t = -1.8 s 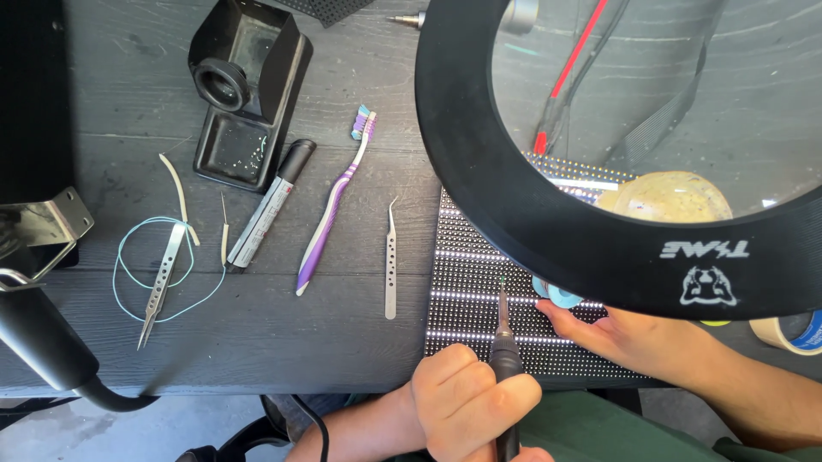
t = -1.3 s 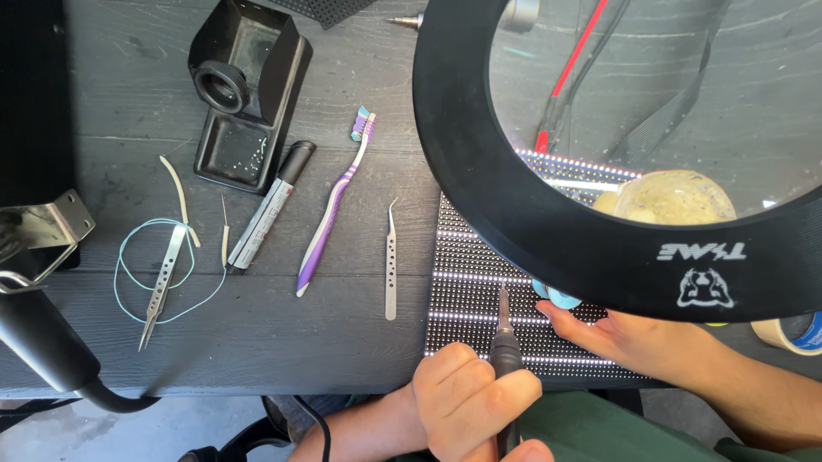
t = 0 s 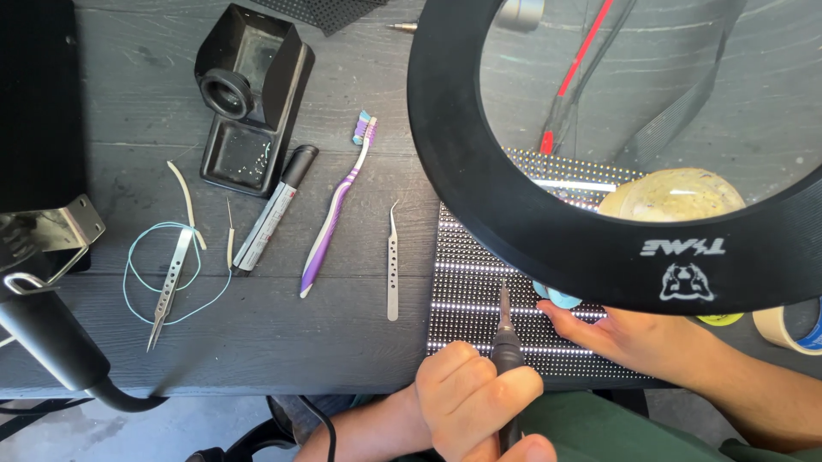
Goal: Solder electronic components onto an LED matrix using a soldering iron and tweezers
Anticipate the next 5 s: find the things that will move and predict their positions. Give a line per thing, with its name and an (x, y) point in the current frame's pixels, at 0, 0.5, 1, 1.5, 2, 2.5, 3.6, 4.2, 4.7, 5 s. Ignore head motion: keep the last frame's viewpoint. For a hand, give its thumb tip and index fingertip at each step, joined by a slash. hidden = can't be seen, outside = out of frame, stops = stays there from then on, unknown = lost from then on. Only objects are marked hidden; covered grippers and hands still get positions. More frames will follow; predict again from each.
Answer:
black soldering iron: (506, 359) (511, 362) (512, 361) (503, 391) (487, 435) (482, 411) (497, 364) (495, 357) stops
blue solder wire spool: (556, 294) (560, 296) (565, 301) hidden hidden hidden (607, 205) stops
left hand: (543, 449)/(533, 385) (546, 449)/(533, 390) (538, 444)/(532, 397) (497, 427)/(524, 425) outside outside/(502, 435) (491, 449)/(515, 395) (485, 437)/(515, 384) (487, 426)/(514, 379) (489, 425)/(493, 408)
right hand: (548, 315)/(562, 272) (551, 317)/(565, 276) (551, 304)/(558, 269) (641, 241)/(667, 259) (623, 196)/(647, 217) (611, 249)/(623, 213) (585, 294)/(559, 281) unknown

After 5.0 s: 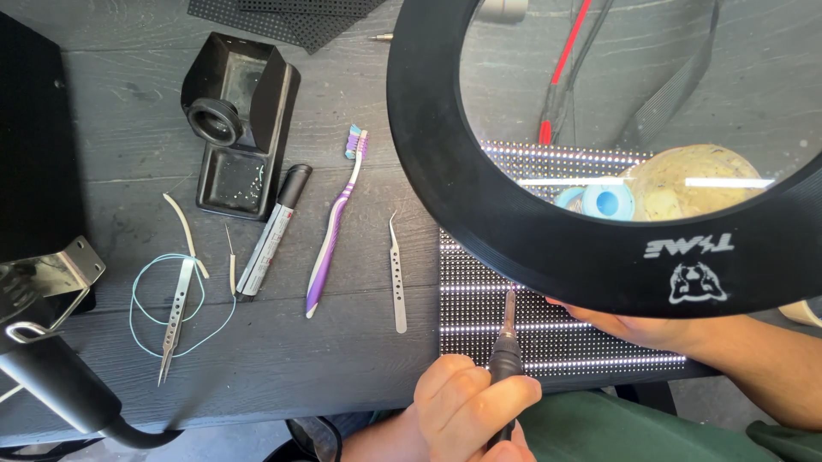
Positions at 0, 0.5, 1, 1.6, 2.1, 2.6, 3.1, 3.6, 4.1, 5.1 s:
black soldering iron: (506, 366) (513, 368) (515, 373) (515, 371) (517, 371) (512, 377) (515, 375) (522, 377) stops
left hand: (504, 446)/(508, 424) (516, 432)/(535, 401) (513, 439)/(537, 404) (517, 430)/(534, 416) (516, 436)/(522, 435) outside/(535, 403) (518, 450)/(540, 405) outside/(548, 405) outside/(548, 407) (533, 453)/(541, 426)

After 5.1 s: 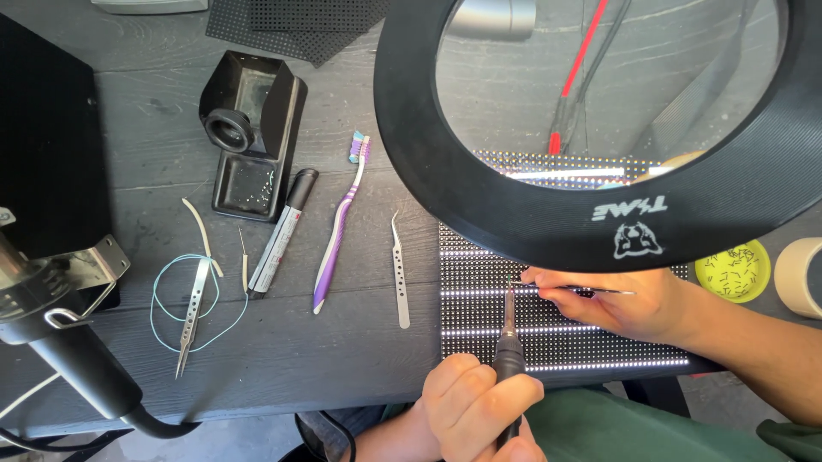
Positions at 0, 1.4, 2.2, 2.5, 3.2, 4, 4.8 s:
black soldering iron: (509, 364) (508, 366) (511, 368) (491, 381) (94, 296) (210, 187) (210, 187)
black tweezers: (575, 289) (577, 288) (578, 288) (576, 290) (627, 284) hidden (455, 331)
left hand: (513, 427)/(526, 407) (513, 454)/(526, 428) (514, 452)/(527, 428) (492, 439)/(494, 430) (43, 370)/(55, 316) (561, 412)/(565, 372) (474, 316)/(467, 320)
right hand: (554, 304)/(536, 274) (552, 300)/(536, 273) (550, 300)/(541, 274) (552, 302)/(544, 282) (586, 297)/(580, 276) (575, 397)/(537, 354) (542, 271)/(526, 255)

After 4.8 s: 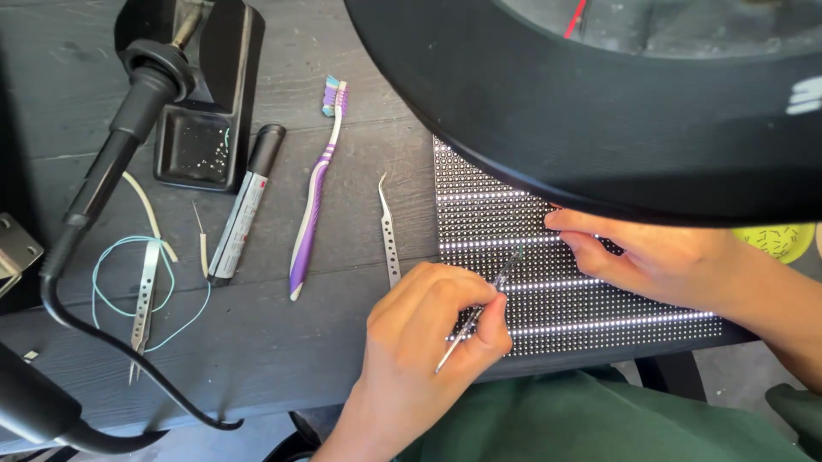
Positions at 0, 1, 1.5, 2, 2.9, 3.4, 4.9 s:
black tweezers: (475, 316) (484, 309) (483, 313) (482, 316) (483, 321) (487, 319) (495, 312)
right hand: (573, 236)/(554, 217) (574, 253)/(552, 223) (573, 253)/(548, 223) (571, 246)/(552, 223) (570, 240)/(553, 219) stops

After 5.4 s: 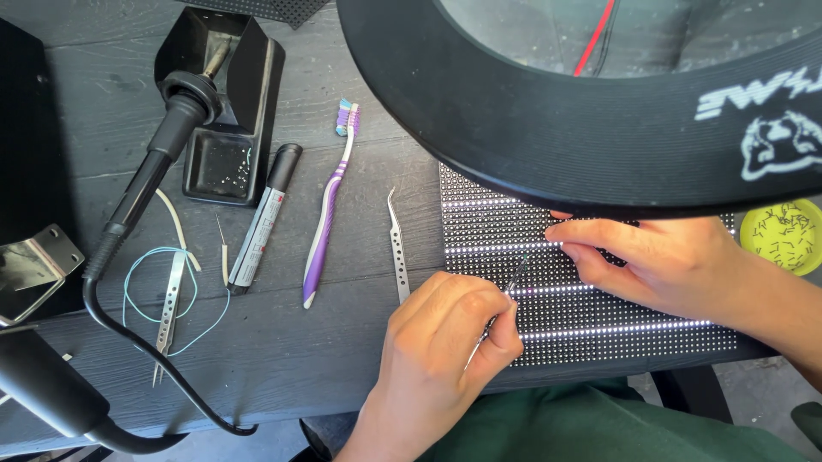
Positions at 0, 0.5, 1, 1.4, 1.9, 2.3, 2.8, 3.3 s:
black tweezers: (493, 318) (493, 319) (494, 320) (493, 323) (492, 325) (493, 326) (481, 333) (572, 340)
left hand: (510, 304)/(504, 310) (511, 306)/(504, 312) (512, 305)/(504, 313) (509, 305)/(503, 311) (510, 304)/(502, 312) (510, 305)/(505, 313) (506, 312)/(497, 320) (567, 365)/(558, 366)
right hand: (577, 240)/(555, 229) (577, 242)/(555, 228) (577, 242)/(556, 230) (574, 242)/(556, 228) (572, 243)/(558, 229) (572, 243)/(557, 230) (571, 252)/(559, 231) (607, 310)/(593, 284)

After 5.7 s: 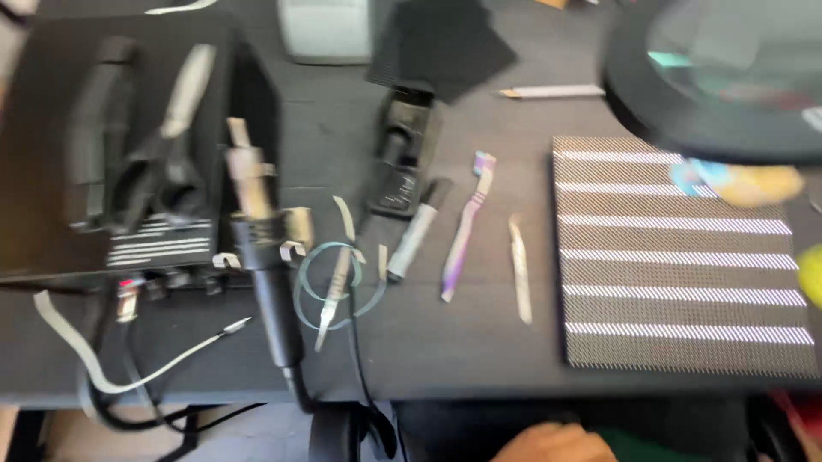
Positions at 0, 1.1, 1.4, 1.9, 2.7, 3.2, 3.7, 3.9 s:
black tweezers: hidden hidden hidden hidden (630, 284) (629, 251) stops
left hand: outside (631, 460)/(643, 461) (629, 444)/(628, 448) unknown
right hand: (741, 433)/(764, 391) (763, 453)/(799, 419) (762, 452)/(798, 422) (751, 442)/(788, 413) (766, 447)/(786, 422) (760, 449)/(782, 425) (758, 444)/(776, 421) (758, 445)/(776, 419)

